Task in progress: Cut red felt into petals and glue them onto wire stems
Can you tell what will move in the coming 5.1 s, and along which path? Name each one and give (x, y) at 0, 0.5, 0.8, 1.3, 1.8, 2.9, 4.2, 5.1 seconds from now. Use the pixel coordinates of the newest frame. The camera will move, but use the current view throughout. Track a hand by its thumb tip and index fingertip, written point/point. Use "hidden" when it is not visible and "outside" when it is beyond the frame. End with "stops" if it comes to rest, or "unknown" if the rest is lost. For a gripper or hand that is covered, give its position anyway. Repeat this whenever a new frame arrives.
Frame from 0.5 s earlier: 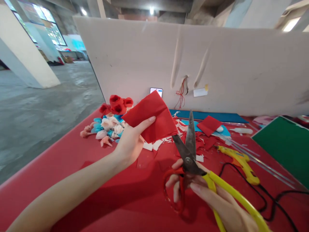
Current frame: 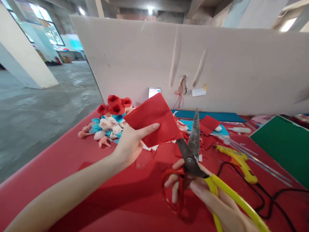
folded red felt piece: (154, 120) (156, 123) (155, 124) (156, 125) (155, 124) (163, 135) (170, 146) (173, 149)
scissors with yellow and red handles: (197, 175) (199, 176) (197, 178) (200, 180) (195, 175) (202, 182) (207, 182) (212, 177)
left hand: (160, 123)/(148, 116) (163, 127)/(148, 117) (163, 129)/(148, 115) (165, 128)/(153, 116) (162, 127)/(141, 128) (170, 139)/(165, 131) (173, 149)/(169, 136) (177, 152)/(175, 137)
right hand: (189, 177)/(178, 170) (191, 175)/(180, 170) (188, 175)/(178, 174) (188, 175)/(179, 178) (186, 178)/(178, 174) (191, 176)/(182, 177) (198, 187)/(176, 168) (202, 169)/(189, 175)

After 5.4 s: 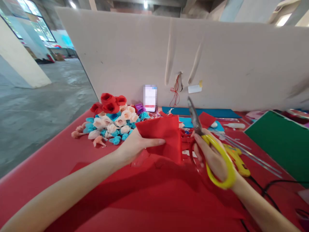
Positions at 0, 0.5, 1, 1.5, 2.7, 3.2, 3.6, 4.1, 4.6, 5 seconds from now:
folded red felt piece: (161, 135) (156, 137) (156, 124) (171, 142) (174, 141) (172, 138) (179, 133) (180, 149) (178, 164) (170, 158)
scissors with yellow and red handles: (203, 137) (191, 142) (181, 143) (193, 160) stops
left hand: (165, 140)/(164, 128) (156, 128)/(156, 132) (150, 122)/(152, 120) (162, 142)/(168, 123) (170, 151)/(162, 162) (170, 149)/(169, 153) (172, 149)/(168, 167) (162, 133)/(154, 156) (124, 163)/(130, 159) (141, 166)/(148, 157)
right hand: (195, 135)/(192, 143) (188, 142)/(190, 139) (181, 144)/(182, 136) (185, 144)/(179, 144) (199, 151)/(201, 132) (196, 150)/(198, 160) (199, 140)/(197, 142) (192, 141)/(196, 139) (187, 152)/(182, 154) (182, 150)/(179, 150)

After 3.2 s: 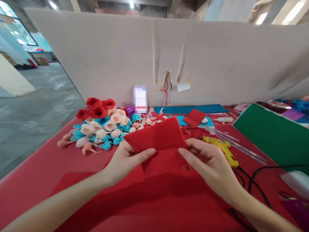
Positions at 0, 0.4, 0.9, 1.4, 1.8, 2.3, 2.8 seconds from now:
folded red felt piece: (157, 139) (164, 133) (167, 149) (168, 163) (159, 158) (153, 149) (148, 141)
scissors with yellow and red handles: (178, 158) (178, 158) (178, 158) (178, 158) (178, 158) (178, 158) (174, 148)
left hand: (155, 150)/(156, 154) (159, 149)/(156, 168) (148, 135)/(142, 159) (115, 169)/(121, 164) (130, 170)/(138, 160) (145, 147)/(146, 151) (146, 150)/(150, 159)
right hand: (180, 149)/(183, 158) (183, 139)/(182, 141) (178, 139)/(182, 138) (176, 150)/(172, 153) (169, 149)/(167, 150) (174, 146)/(167, 141) (177, 146)/(174, 136)

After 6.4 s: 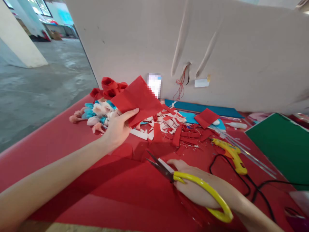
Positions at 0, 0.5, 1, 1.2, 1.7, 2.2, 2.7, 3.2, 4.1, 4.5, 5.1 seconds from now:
folded red felt piece: (138, 101) (134, 97) (142, 106) (138, 101) (147, 115) (150, 118) (149, 118) (151, 120) (152, 119) (157, 129) (158, 128)
scissors with yellow and red handles: hidden hidden (187, 120) (192, 125) (183, 150) (185, 156) (185, 157) (183, 160) (185, 164) stops
left hand: (138, 110)/(138, 115) (139, 112)/(136, 108) (143, 111)/(143, 113) (141, 108)/(140, 106) (150, 118)/(151, 117) (153, 124)/(154, 121) (152, 122)/(153, 121) (153, 124)/(153, 121) (152, 123)/(153, 122) (156, 133)/(157, 130) (157, 131)/(159, 129)

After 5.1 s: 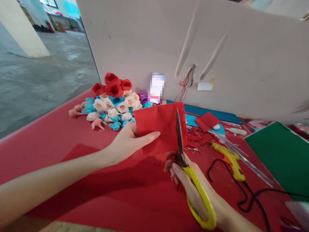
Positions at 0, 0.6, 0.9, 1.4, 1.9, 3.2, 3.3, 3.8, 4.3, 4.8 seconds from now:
folded red felt piece: (160, 128) (162, 137) (161, 136) (156, 129) (170, 139) (154, 111) (154, 112) (152, 110) (157, 115) (163, 124)
scissors with yellow and red handles: (184, 166) (187, 163) (185, 160) (191, 149) (210, 156) (185, 169) stops
left hand: (160, 131)/(162, 130) (163, 140)/(161, 139) (163, 138)/(162, 135) (160, 132)/(158, 129) unknown
right hand: (173, 161)/(168, 160) (175, 160)/(172, 170) (174, 155)/(174, 169) (178, 151)/(178, 144) (182, 156)/(187, 144) (172, 169)/(172, 164) (172, 169)/(172, 165) (170, 168)/(170, 167) (173, 166)/(168, 164) (176, 163)/(169, 161)

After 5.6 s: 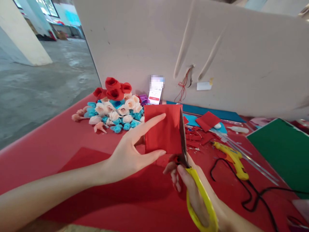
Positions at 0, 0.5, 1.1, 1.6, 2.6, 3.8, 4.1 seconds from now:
folded red felt piece: (164, 129) (166, 134) (166, 133) (168, 139) (168, 143) (157, 133) (158, 134)
scissors with yellow and red handles: (187, 166) (190, 166) (189, 164) (190, 159) (205, 154) (186, 164) (187, 164)
left hand: (162, 149)/(163, 115) (163, 152)/(164, 119) (165, 153)/(165, 119) (168, 159)/(170, 126) (173, 157)/(174, 153) (166, 141)/(166, 142) (166, 142)/(166, 143)
right hand: (177, 163)/(170, 165) (180, 163)/(173, 170) (179, 160)/(174, 169) (180, 155)/(177, 164) (179, 156)/(188, 146) (177, 162)/(172, 164) (176, 161)/(175, 169)

